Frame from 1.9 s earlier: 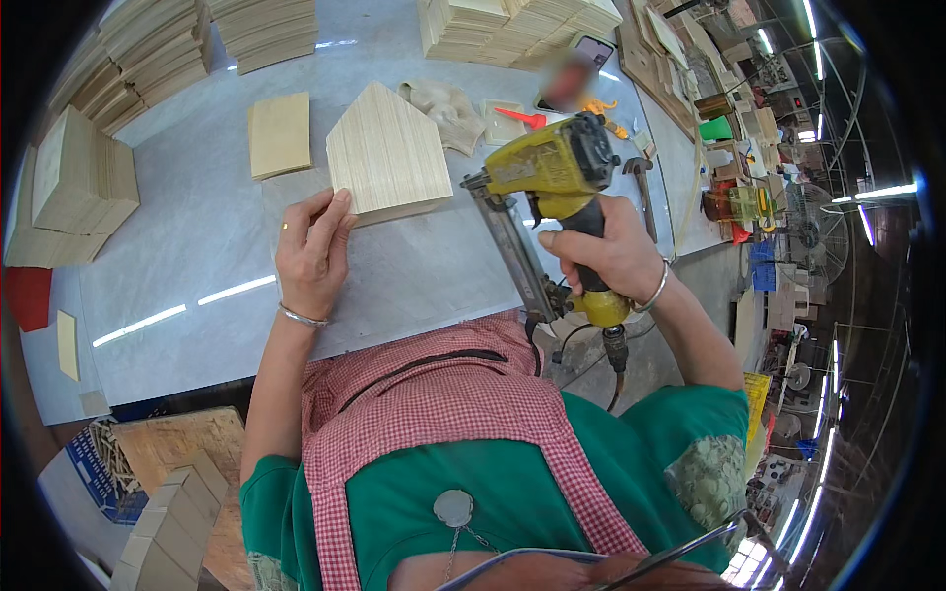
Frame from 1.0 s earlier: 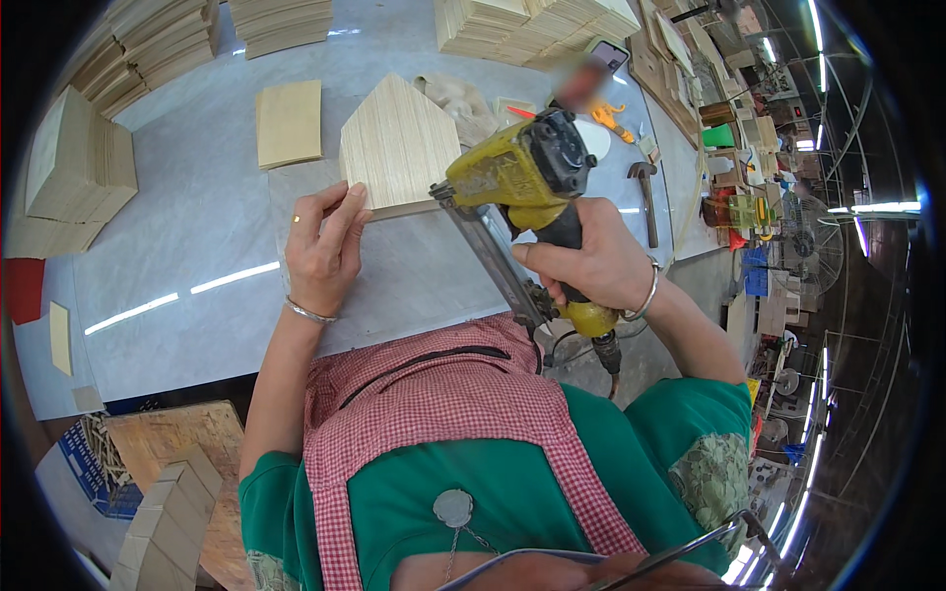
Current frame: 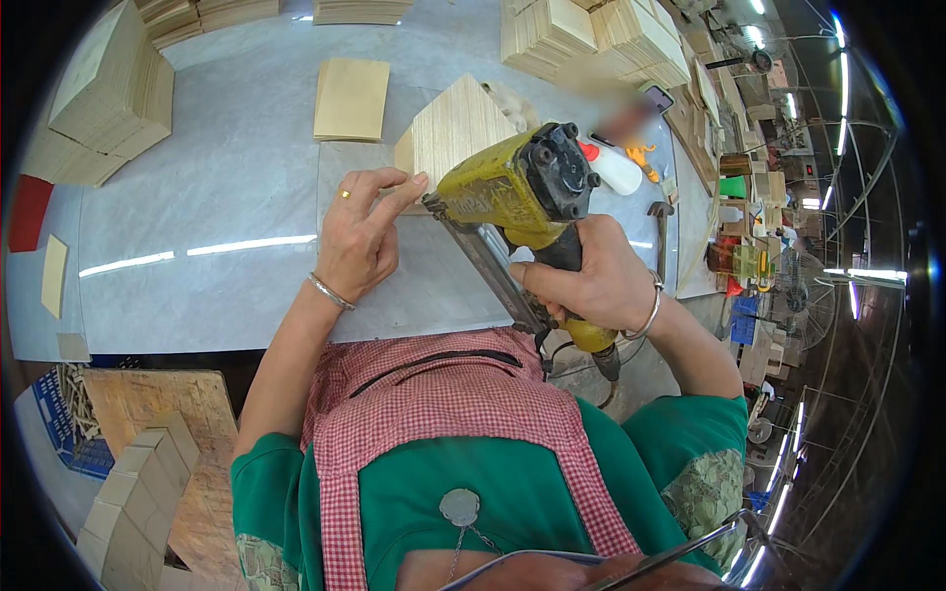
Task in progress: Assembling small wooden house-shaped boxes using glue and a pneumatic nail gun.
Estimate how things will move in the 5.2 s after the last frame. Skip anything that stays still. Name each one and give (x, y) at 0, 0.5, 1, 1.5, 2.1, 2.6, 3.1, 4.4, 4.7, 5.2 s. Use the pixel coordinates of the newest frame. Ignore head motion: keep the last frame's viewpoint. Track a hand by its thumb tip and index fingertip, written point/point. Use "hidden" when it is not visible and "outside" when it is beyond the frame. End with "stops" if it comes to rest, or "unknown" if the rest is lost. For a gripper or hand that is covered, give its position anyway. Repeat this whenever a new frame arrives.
yellow pneumatic nail gun: (532, 219) (545, 220) (593, 232) (585, 234) (589, 244) (577, 243) (569, 237) (640, 257) (613, 240) (629, 233)
house-shaped wooden box: (451, 140) (456, 135) (452, 154) (440, 155) (443, 156) (442, 156) (442, 155) (468, 172) (452, 156) (474, 148)
left hand: (380, 220)/(423, 178) (371, 211)/(420, 171) (404, 185)/(406, 163) (420, 203)/(407, 201) (418, 203)/(416, 184) (416, 202)/(418, 186) (404, 202)/(421, 186) (431, 139)/(414, 161) (480, 108)/(434, 96) (464, 200)/(476, 152)
right hand: (521, 271)/(531, 267) (525, 276)/(541, 263) (575, 262)/(579, 261) (566, 269)/(574, 273) (569, 284)/(573, 278) (561, 290)/(562, 285) (556, 290)/(562, 284) (625, 273)/(630, 279) (610, 263)/(630, 250) (590, 219)/(614, 205)

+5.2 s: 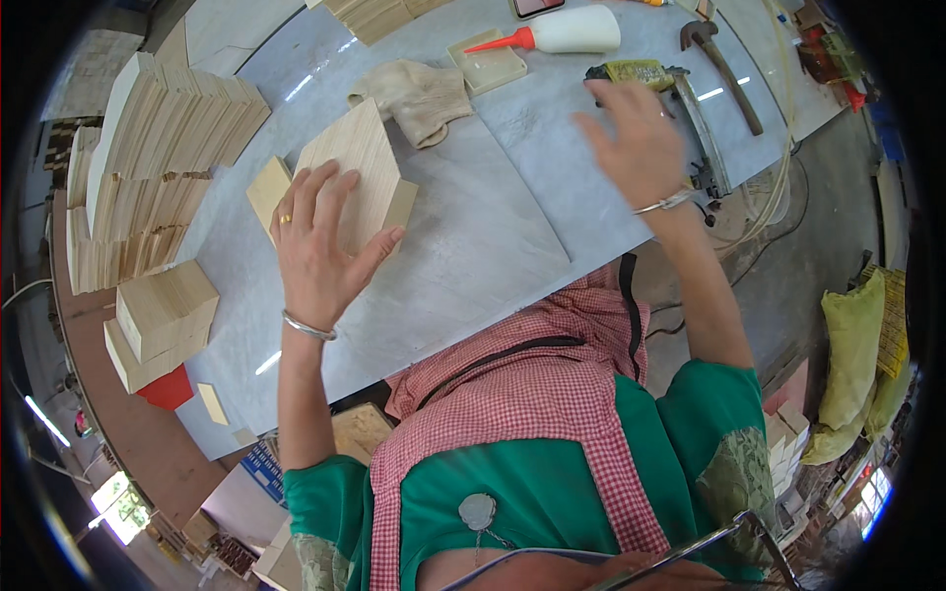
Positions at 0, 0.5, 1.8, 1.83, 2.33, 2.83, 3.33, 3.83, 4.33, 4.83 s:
yellow pneumatic nail gun: (658, 96) (649, 121) (649, 121) (649, 121) (649, 121) (649, 121) (648, 107) (482, 165) (438, 179) (434, 188)
house-shaped wooden box: (355, 177) (337, 197) (340, 196) (340, 196) (338, 194) (340, 191) (349, 190) (342, 191) stops
left hand: (391, 222)/(357, 181) (364, 252)/(344, 225) (357, 249)/(340, 222) (356, 249)/(339, 223) (355, 252)/(341, 223) (355, 254)/(340, 227) (371, 245)/(353, 220) (378, 239)/(356, 215) stops
right hand: (575, 119)/(593, 79) (385, 217)/(393, 209) (388, 216)/(386, 208) (387, 216)/(386, 208) (392, 217)/(386, 198) (534, 150)/(543, 123) (642, 142)/(670, 96) (488, 231)/(521, 210) (445, 246)/(493, 232) (441, 257)/(481, 240)

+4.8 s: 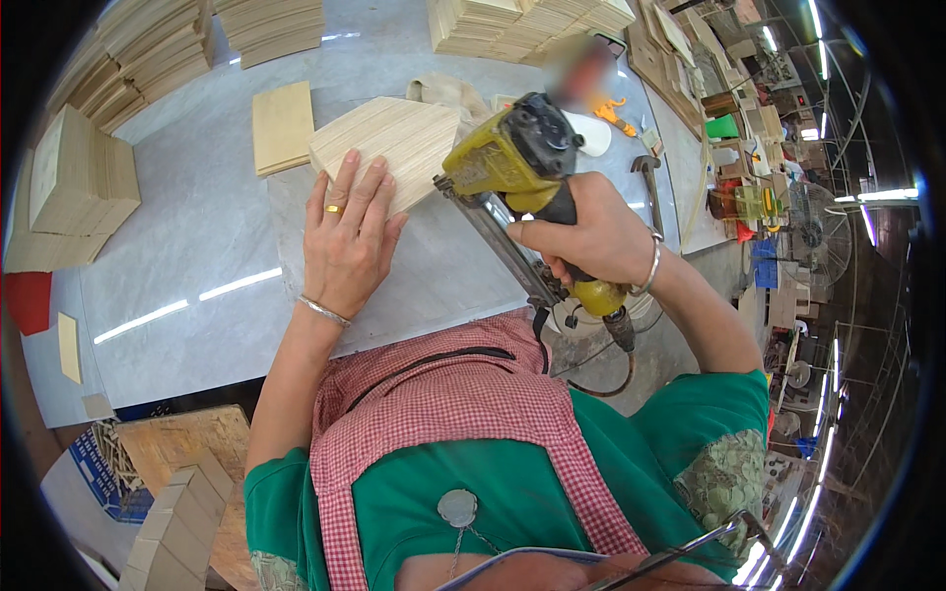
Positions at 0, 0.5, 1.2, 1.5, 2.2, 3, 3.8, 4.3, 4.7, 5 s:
yellow pneumatic nail gun: (529, 186) (477, 206) (568, 196) (617, 209) (619, 199) stops
house-shaped wooden box: (384, 151) (383, 148) (389, 151) (394, 152) (415, 158) (408, 207) (402, 191) stops
white glue bottle with red nozzle: (590, 134) (590, 134) (590, 134) (590, 134) (590, 134) (563, 134) (567, 151) (485, 164) (480, 163) (477, 160)
left hand: (392, 216)/(390, 179) (366, 249)/(389, 177) (380, 230)/(391, 176) (373, 225)/(379, 185) (344, 150)/(357, 128) (364, 264)/(325, 181) (372, 267)/(331, 175) (359, 270)/(323, 199) stops
right hand: (519, 234)/(532, 237) (482, 263)/(488, 250) (554, 242)/(563, 233) (598, 227)/(615, 221) (580, 214)/(606, 202) (565, 142)/(578, 121) (609, 146)/(585, 120) (523, 159)/(514, 111) (515, 164)/(514, 107) (511, 169)/(513, 103)

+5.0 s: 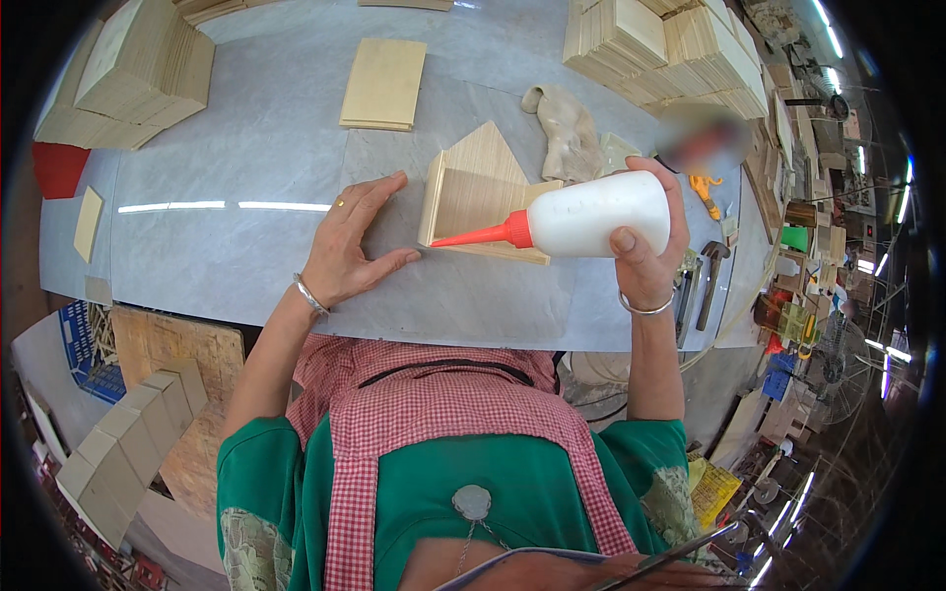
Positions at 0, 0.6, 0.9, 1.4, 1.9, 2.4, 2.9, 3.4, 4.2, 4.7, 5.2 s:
white glue bottle with red nozzle: (588, 217) (598, 178) (604, 147) (592, 204) (590, 215) (619, 228) (662, 258) (676, 262) (686, 205) (642, 241) (657, 253)
right hand: (611, 233)/(634, 159) (621, 185)/(639, 130) (628, 147)/(647, 106) (622, 208)/(635, 148) (615, 220)/(632, 158) (638, 236)/(660, 175) (681, 264)/(698, 215) (693, 270)/(708, 225) (706, 206)/(718, 175) (663, 248)/(678, 196) (674, 258)/(692, 210)

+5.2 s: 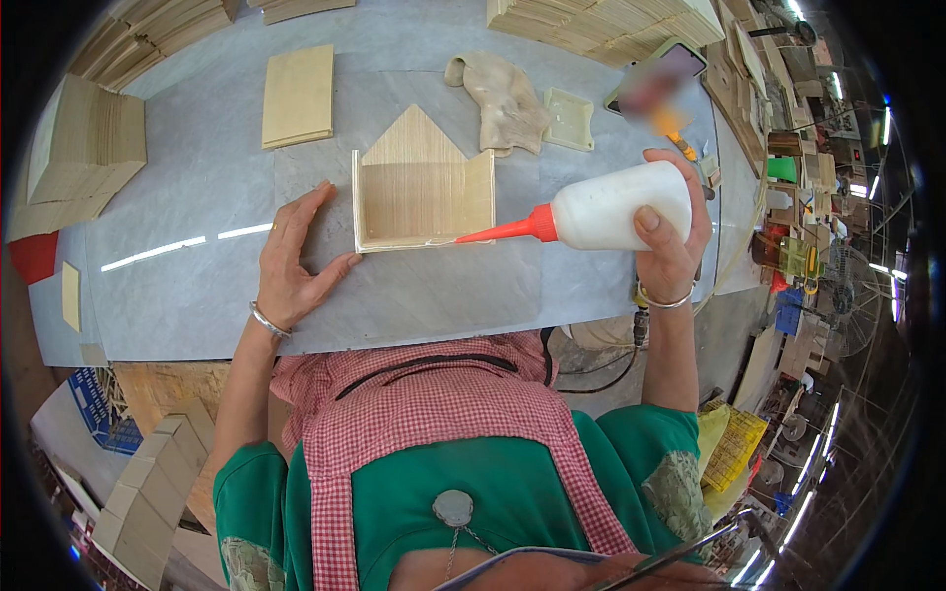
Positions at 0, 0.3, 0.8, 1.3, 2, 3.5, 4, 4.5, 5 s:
white glue bottle with red nozzle: (613, 208) (650, 178) (652, 144) (615, 155) (638, 147) stops
house-shaped wooden panel: hidden hidden hidden hidden hidden (431, 107) (412, 127) (421, 130) (429, 119)
right hand: (637, 210)/(652, 153) (682, 179)/(678, 142) (692, 141)/(665, 130) (639, 147)/(642, 146) (645, 161)/(654, 152) (493, 140)/(474, 129) (488, 139)/(459, 151) (493, 139)/(481, 150) (523, 129)/(492, 133)

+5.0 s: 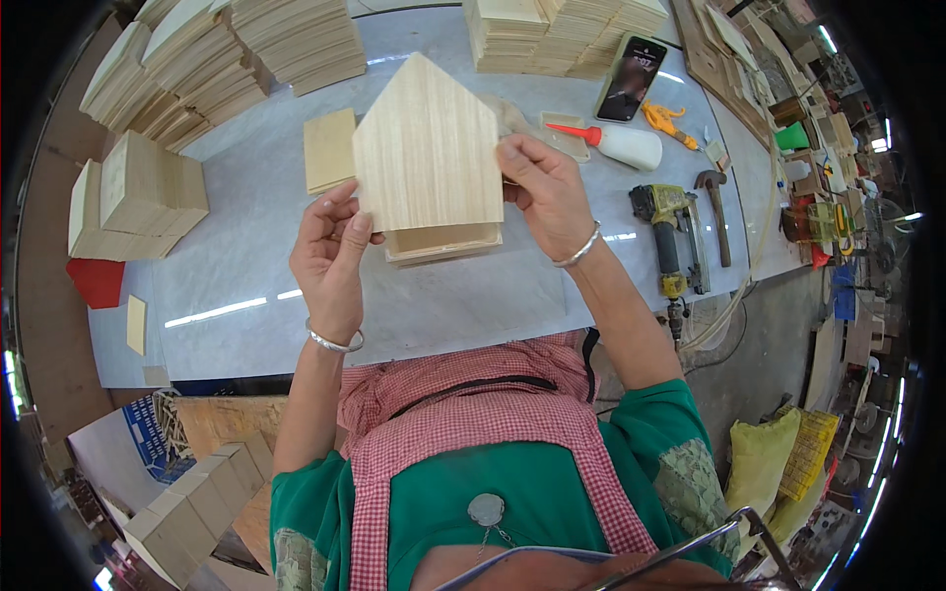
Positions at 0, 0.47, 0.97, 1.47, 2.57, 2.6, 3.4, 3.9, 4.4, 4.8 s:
house-shaped wooden panel: (427, 152) (375, 130) (415, 150) (415, 150) (455, 163) (456, 161) (423, 162) (444, 197) stops
left hand: (365, 215)/(356, 186) (410, 210)/(422, 189) (332, 209)/(351, 200) (359, 231)/(349, 191) (420, 240)/(388, 198) (420, 240)/(388, 198) (390, 238)/(361, 203) (412, 271)/(386, 233) (402, 260)/(382, 227) (397, 259)/(381, 231)
right hand: (502, 146)/(482, 156) (441, 150)/(426, 157) (480, 152)/(474, 160) (481, 150)/(481, 163) (523, 149)/(524, 148) (522, 149)/(524, 148) (490, 153)/(490, 150) (498, 194)/(505, 184) (502, 196)/(508, 181) (505, 251)/(513, 239)

